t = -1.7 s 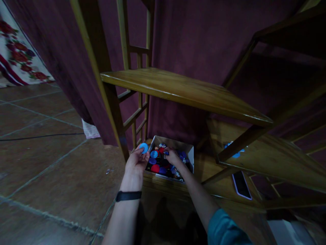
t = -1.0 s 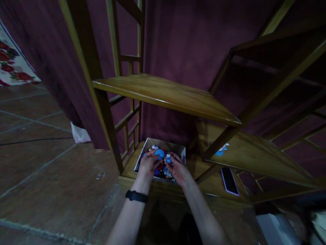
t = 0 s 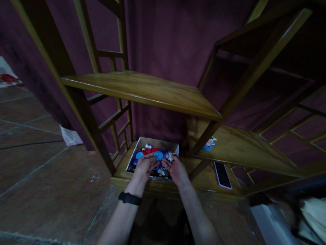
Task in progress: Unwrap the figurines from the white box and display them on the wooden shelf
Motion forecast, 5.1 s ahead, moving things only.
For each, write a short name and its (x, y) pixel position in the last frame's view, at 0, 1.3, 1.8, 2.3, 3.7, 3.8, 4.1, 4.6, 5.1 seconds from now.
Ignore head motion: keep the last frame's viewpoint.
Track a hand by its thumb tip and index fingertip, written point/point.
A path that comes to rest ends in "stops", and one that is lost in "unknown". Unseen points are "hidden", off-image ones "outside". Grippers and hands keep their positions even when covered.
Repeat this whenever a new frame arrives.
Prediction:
round blue figurine base: (158, 156) (163, 159) (163, 158) (162, 160) (160, 161) (160, 161) (159, 162) (182, 177) (227, 197)
small blue and white figurine: (169, 157) (168, 154) (168, 154) (166, 156) (160, 155) (161, 156) (160, 155) (185, 168) (228, 185)
left hand: (158, 157)/(157, 154) (163, 158)/(162, 157) (166, 158)/(163, 156) (161, 160)/(159, 158) (159, 161)/(158, 155) (158, 161)/(158, 155) (157, 163)/(155, 156) (180, 176)/(176, 162) (224, 194)/(215, 180)
right hand: (171, 156)/(171, 155) (168, 156)/(169, 151) (168, 155)/(170, 150) (165, 158)/(166, 152) (163, 158)/(162, 153) (163, 159)/(162, 154) (162, 159)/(162, 155) (193, 178)/(190, 168) (244, 202)/(232, 182)

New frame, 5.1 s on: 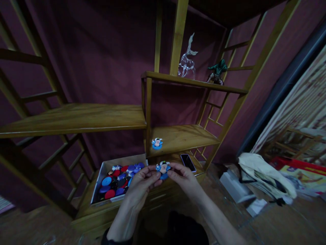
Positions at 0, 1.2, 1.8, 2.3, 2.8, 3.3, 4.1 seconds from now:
round blue figurine base: (164, 176) (184, 160) (210, 135) (209, 136) stops
small blue and white figurine: (163, 168) (188, 154) (212, 131) (211, 133) stops
left hand: (162, 175)/(159, 169) (181, 166)/(173, 156) (172, 165)/(169, 160) (166, 165)/(164, 159) (131, 160)/(129, 155) (89, 182)/(86, 181) (85, 180)/(84, 179)
right hand: (169, 173)/(166, 165) (190, 159)/(187, 152) (209, 135)/(210, 131) (211, 136)/(208, 132) (217, 132)/(213, 127) (136, 193)/(133, 193) (116, 177)/(115, 175)

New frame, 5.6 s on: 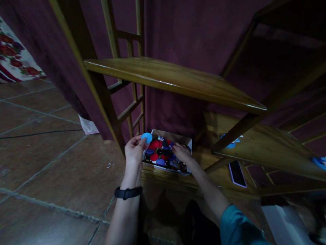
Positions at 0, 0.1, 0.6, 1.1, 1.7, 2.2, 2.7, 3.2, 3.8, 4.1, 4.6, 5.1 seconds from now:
round blue figurine base: (147, 138) (147, 138) (148, 138) (148, 138) (155, 141) (169, 146) (175, 149) (179, 153) (178, 154) (178, 155) (178, 157) (175, 160)
small blue and white figurine: hidden hidden (154, 160) (154, 160) (174, 153) (183, 155) (188, 152) (189, 149) (184, 150) (183, 150) (182, 152) (178, 154)
left hand: (148, 139)/(145, 138) (148, 139)/(145, 138) (148, 138)/(145, 137) (148, 138)/(146, 138) (156, 141)/(154, 140) (171, 147)/(169, 146) (176, 150)/(175, 149) (180, 151)/(178, 153) (181, 152)/(178, 154) (180, 152)/(178, 154) (180, 154)/(178, 155) (176, 156)/(174, 157)
right hand: (174, 150)/(172, 150) (175, 149)/(170, 148) (162, 153)/(159, 151) (155, 163)/(150, 158) (177, 153)/(174, 151) (188, 155)/(187, 150) (192, 152)/(193, 147) (191, 151)/(192, 144) (186, 153)/(187, 146) (185, 153)/(185, 147) (184, 155)/(183, 148) (181, 157)/(179, 150)

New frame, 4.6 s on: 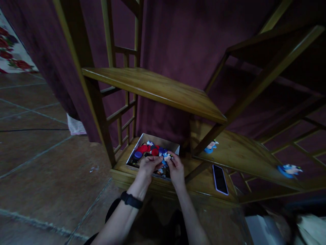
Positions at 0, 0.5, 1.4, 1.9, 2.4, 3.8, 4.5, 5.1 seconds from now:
round blue figurine base: (164, 162) (161, 165) (166, 161) (167, 160) (169, 161) (195, 194) (256, 147) (208, 128)
small blue and white figurine: (167, 157) (163, 158) (167, 156) (167, 155) (169, 155) (201, 189) (263, 142) (210, 124)
left hand: (165, 158)/(163, 159) (161, 160)/(159, 160) (165, 159)/(162, 157) (166, 158)/(164, 155) (166, 159)/(165, 155) (192, 189)/(190, 181) (187, 171)/(188, 166) (182, 167)/(183, 162)
right hand: (168, 159)/(169, 153) (165, 161)/(164, 154) (169, 159)/(168, 155) (171, 158)/(169, 154) (173, 159)/(172, 155) (201, 195)/(200, 186) (260, 147)/(253, 144) (204, 125)/(208, 123)

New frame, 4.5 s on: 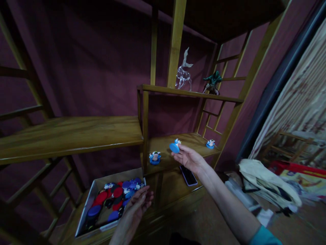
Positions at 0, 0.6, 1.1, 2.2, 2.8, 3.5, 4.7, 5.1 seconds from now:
round blue figurine base: (174, 148) (151, 146) (149, 147) (145, 149) (146, 148) (143, 151) (146, 148) (147, 149)
small blue and white figurine: (178, 142) (152, 141) (154, 143) (146, 146) (147, 145) (144, 146) (146, 145) (147, 145)
left hand: (145, 195)/(147, 188) (141, 193)/(142, 187) (138, 193)/(139, 187) (133, 194)/(134, 187) (133, 194)/(133, 188) (128, 195)/(129, 189) stops
right hand: (178, 146)/(176, 145) (148, 144)/(152, 141) (149, 148)/(152, 144) (154, 149)/(154, 144) (148, 149)/(149, 146) (157, 148)/(155, 142) (148, 148)/(148, 143) (147, 150)/(148, 147)

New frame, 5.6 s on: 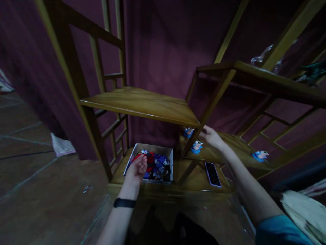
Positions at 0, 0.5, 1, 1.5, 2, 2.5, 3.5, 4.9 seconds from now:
left hand: (143, 159)/(143, 156) (121, 159)/(120, 156) (121, 158)/(120, 154) (121, 157)/(120, 154) (122, 158)/(122, 153) (126, 157)/(125, 153) stops
right hand: (196, 131)/(195, 127) (160, 182)/(156, 182) (154, 177)/(147, 171) (157, 163)/(158, 157) (149, 164)/(146, 159) (148, 172)/(146, 164) (161, 171)/(160, 168) (165, 156)/(164, 154)

